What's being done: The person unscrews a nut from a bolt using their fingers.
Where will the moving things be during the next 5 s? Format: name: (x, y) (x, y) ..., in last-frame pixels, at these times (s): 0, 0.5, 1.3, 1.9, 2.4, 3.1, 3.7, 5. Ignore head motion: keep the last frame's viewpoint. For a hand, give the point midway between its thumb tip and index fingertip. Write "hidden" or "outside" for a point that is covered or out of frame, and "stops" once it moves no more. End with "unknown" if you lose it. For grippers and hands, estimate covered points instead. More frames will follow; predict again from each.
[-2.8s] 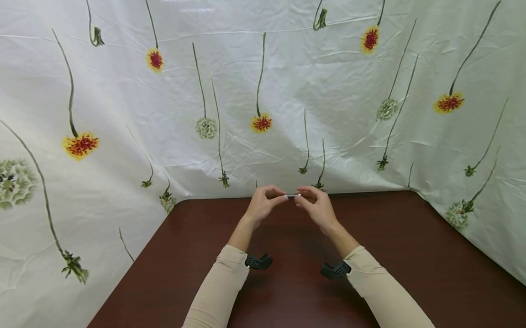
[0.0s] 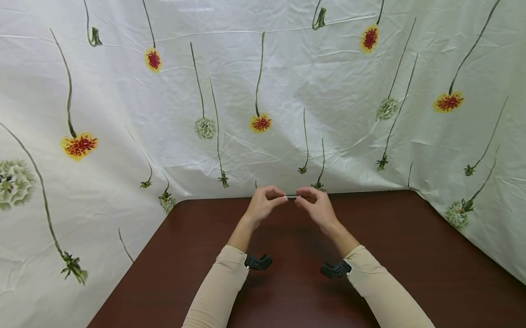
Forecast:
silver metal bolt: (291, 197) (291, 197) (291, 197) (290, 197) (291, 197) (290, 196) (290, 196) (284, 207)
small metal nut: (298, 197) (298, 197) (298, 197) (297, 197) (297, 197) (297, 196) (297, 196) (316, 201)
left hand: (276, 197) (276, 197) (276, 198) (276, 198) (276, 198) (276, 198) (275, 198) (269, 209)
right hand: (285, 195) (286, 196) (286, 194) (287, 193) (287, 193) (286, 196) (286, 195) (304, 200)

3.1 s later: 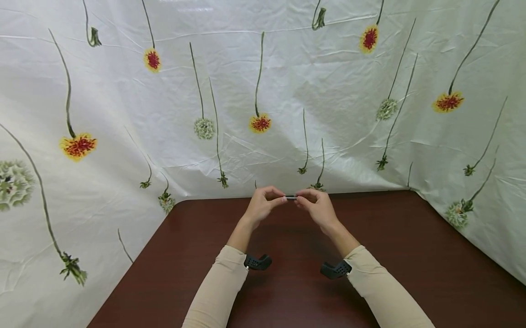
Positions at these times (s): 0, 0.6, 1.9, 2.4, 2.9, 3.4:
silver metal bolt: (290, 197) (290, 197) (284, 208) (277, 220) (279, 227) (280, 228)
small metal nut: (297, 197) (297, 197) (316, 201) (332, 213) (332, 225) (332, 227)
left hand: (275, 198) (275, 198) (269, 210) (262, 222) (264, 228) (265, 228)
right hand: (286, 196) (286, 196) (304, 200) (319, 212) (320, 222) (320, 224)

